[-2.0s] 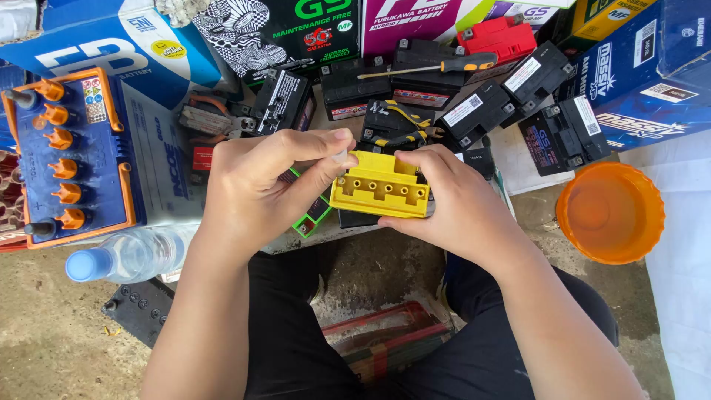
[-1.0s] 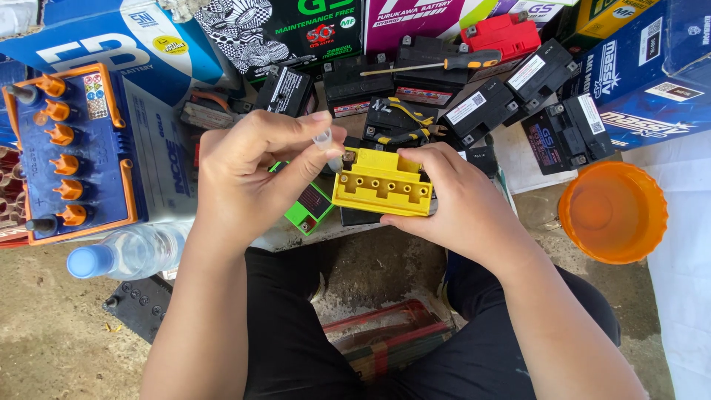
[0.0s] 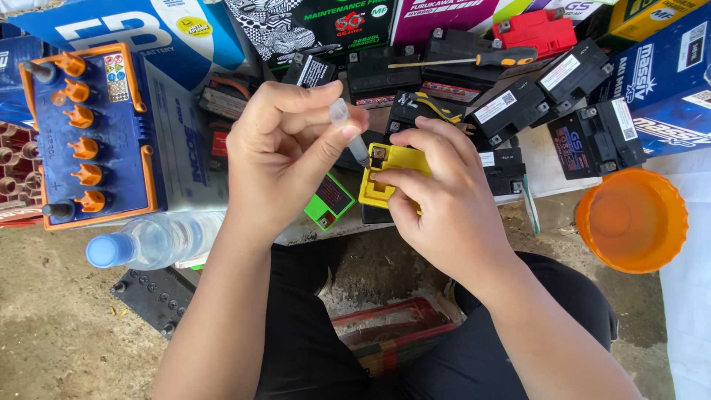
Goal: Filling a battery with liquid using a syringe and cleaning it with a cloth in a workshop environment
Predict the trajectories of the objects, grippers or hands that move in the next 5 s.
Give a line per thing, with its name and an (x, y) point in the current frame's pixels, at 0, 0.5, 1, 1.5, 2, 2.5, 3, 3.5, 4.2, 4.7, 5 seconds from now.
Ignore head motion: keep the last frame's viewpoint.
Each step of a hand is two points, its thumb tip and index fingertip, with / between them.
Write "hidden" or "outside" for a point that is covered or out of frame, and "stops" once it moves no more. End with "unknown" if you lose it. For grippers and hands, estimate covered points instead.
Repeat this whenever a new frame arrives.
clear plastic syringe: (350, 131) (354, 137) (344, 131) (343, 132) (388, 169) (520, 107) (507, 157) (475, 182) (473, 180) stops
left hand: (354, 134)/(336, 98) (361, 141)/(343, 110) (349, 136)/(329, 98) (350, 141)/(326, 103) (395, 178)/(384, 137) (380, 233)/(366, 84) (381, 219)/(389, 146) stops
right hand: (402, 180)/(378, 179) (399, 177)/(377, 173) (398, 170)/(383, 166) (431, 160)/(405, 162) (394, 194)/(404, 139) (462, 153)/(477, 112) (468, 176)/(465, 156) (433, 189)/(440, 170) stops

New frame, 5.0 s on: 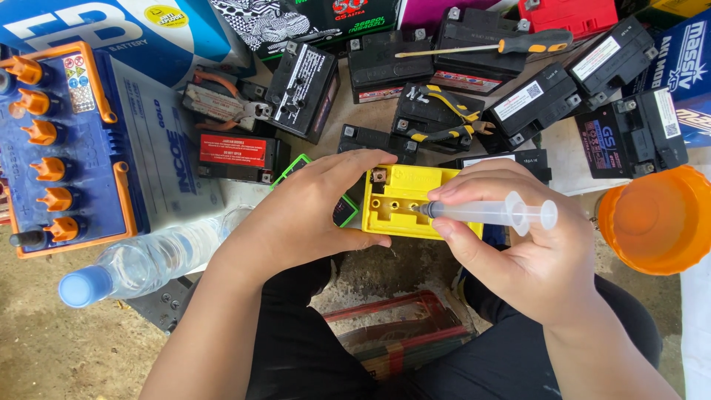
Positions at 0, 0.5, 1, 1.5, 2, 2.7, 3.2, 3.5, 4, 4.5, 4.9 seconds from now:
clear plastic syringe: (489, 212) (483, 208) (488, 210) hidden hidden (592, 224) (526, 200) (510, 206) (509, 209) (518, 208) (519, 209)
left hand: (385, 245)/(394, 160) (384, 246)/(393, 158) (383, 247)/(394, 156) (373, 245)/(390, 139) (362, 259)/(366, 126) (280, 150)/(293, 109) (213, 136)/(228, 80) (187, 128)/(189, 71) (269, 120)/(270, 87) (270, 104)/(281, 88) (281, 99)/(287, 71)
right hand: (441, 217)/(449, 199) (443, 213)/(448, 197) (442, 211)/(448, 189) (517, 184)/(517, 160) (515, 245)/(538, 192) (522, 184)/(551, 152) (495, 186)/(517, 148) (492, 193)/(505, 158) (497, 193)/(502, 157) (490, 188)/(503, 156) (491, 187)/(504, 156)

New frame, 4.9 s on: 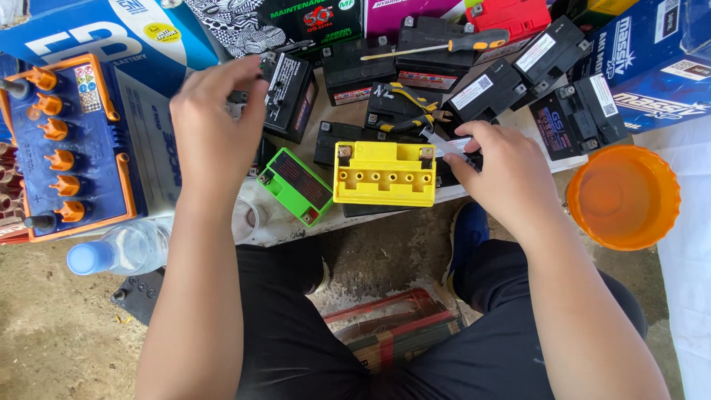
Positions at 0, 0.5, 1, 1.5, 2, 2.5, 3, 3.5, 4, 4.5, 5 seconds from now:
small black rubber cap: (262, 77) hidden hidden hidden hidden hidden hidden hidden (344, 174) stops
left hand: (256, 84)/(260, 60) (342, 175)/(351, 164) (342, 176)/(352, 171) (342, 179)/(351, 175) (325, 177)/(345, 179) (329, 168)/(343, 177) (328, 166)/(343, 176) (332, 168)/(340, 181) (262, 117)/(289, 104) (268, 113)/(274, 90) (267, 100)/(271, 70)
right hand: (450, 160)/(459, 133) (455, 146)/(461, 123) (458, 136)/(459, 115) (449, 136)/(449, 116) (444, 139)/(444, 120) (442, 141)/(439, 122) (443, 138)/(441, 120) (442, 140)/(432, 128) (444, 141)/(426, 125) (446, 141)/(430, 119) (454, 136)/(439, 112)

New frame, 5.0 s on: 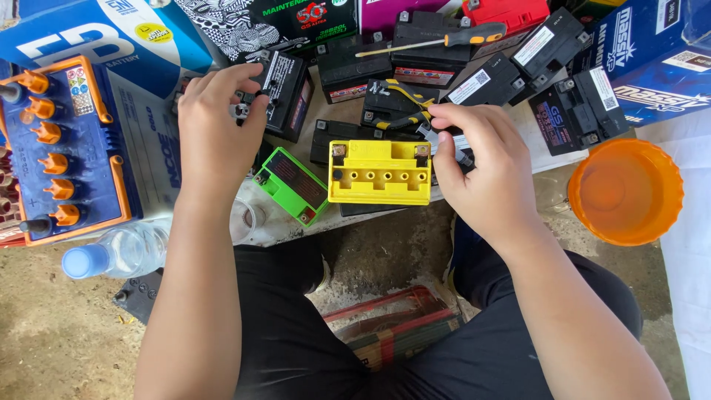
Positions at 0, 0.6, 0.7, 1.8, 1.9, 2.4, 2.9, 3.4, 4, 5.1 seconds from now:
small black rubber cap: (262, 91) (366, 153) (367, 153) (354, 173) stops
left hand: (259, 100)/(262, 70) (363, 162)/(353, 112) (366, 164)/(354, 113) (320, 168)/(348, 174) (320, 168)/(350, 176) (321, 166)/(350, 179) (311, 158)/(341, 162) (256, 116)/(282, 108) (276, 109)/(272, 97) (371, 180)/(387, 168)
right hand: (448, 133)/(433, 110) (389, 151)/(390, 138) (382, 152)/(382, 144) (364, 171)/(360, 164) (365, 172)/(359, 166) (377, 165)/(360, 170) (377, 171)/(358, 172) (390, 173)/(364, 176) (425, 152)/(374, 135) (444, 128)/(414, 113)

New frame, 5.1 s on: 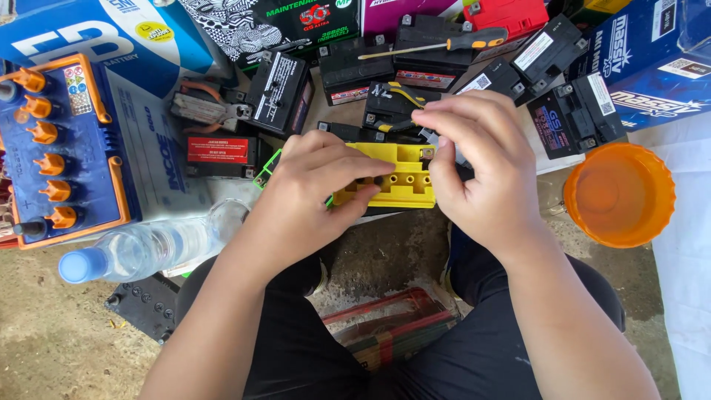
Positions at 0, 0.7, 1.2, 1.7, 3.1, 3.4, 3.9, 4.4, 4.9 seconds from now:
small black rubber cap: hidden hidden hidden hidden hidden hidden (359, 148) (395, 180) hidden
left hand: (373, 182)/(390, 170) (360, 175)/(375, 154) (346, 166)/(365, 150) (336, 156)/(354, 143) (260, 99)/(263, 81) (268, 94)/(268, 83) (356, 153)/(362, 139) (391, 182)/(399, 170) (344, 151)/(364, 136)
right hand: (448, 131)/(418, 116) (423, 164)/(393, 185) (418, 170)/(382, 182) (419, 178)/(377, 178) (422, 177)/(372, 173) (476, 152)/(447, 120) (477, 144)/(443, 123) (462, 156)/(417, 152) (416, 173)/(378, 175)

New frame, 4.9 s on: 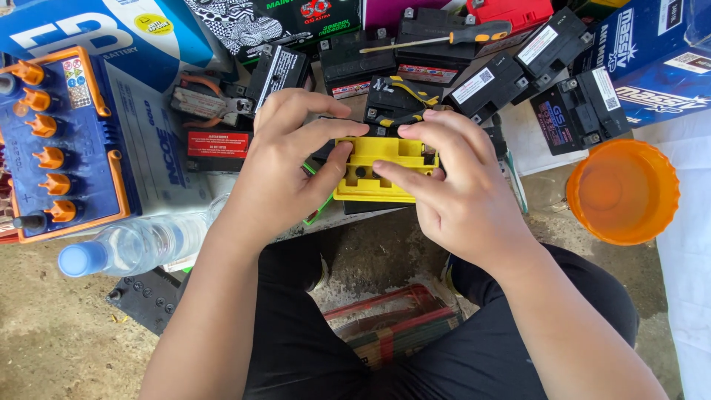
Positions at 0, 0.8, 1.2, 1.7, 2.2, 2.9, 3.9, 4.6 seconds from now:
left hand: (344, 143)/(364, 129) (297, 105)/(313, 93) (264, 96)/(280, 76) (278, 99)/(276, 80) (288, 94)/(286, 86) (410, 175)/(410, 158) (352, 121)/(351, 119) (302, 90)/(302, 94)
right hand: (417, 167)/(378, 168) (447, 161)/(394, 171) (449, 161)/(395, 174) (429, 169)/(395, 178) (479, 154)/(430, 125) (410, 165)/(418, 161) (420, 175)/(410, 165) (419, 183)/(411, 174)

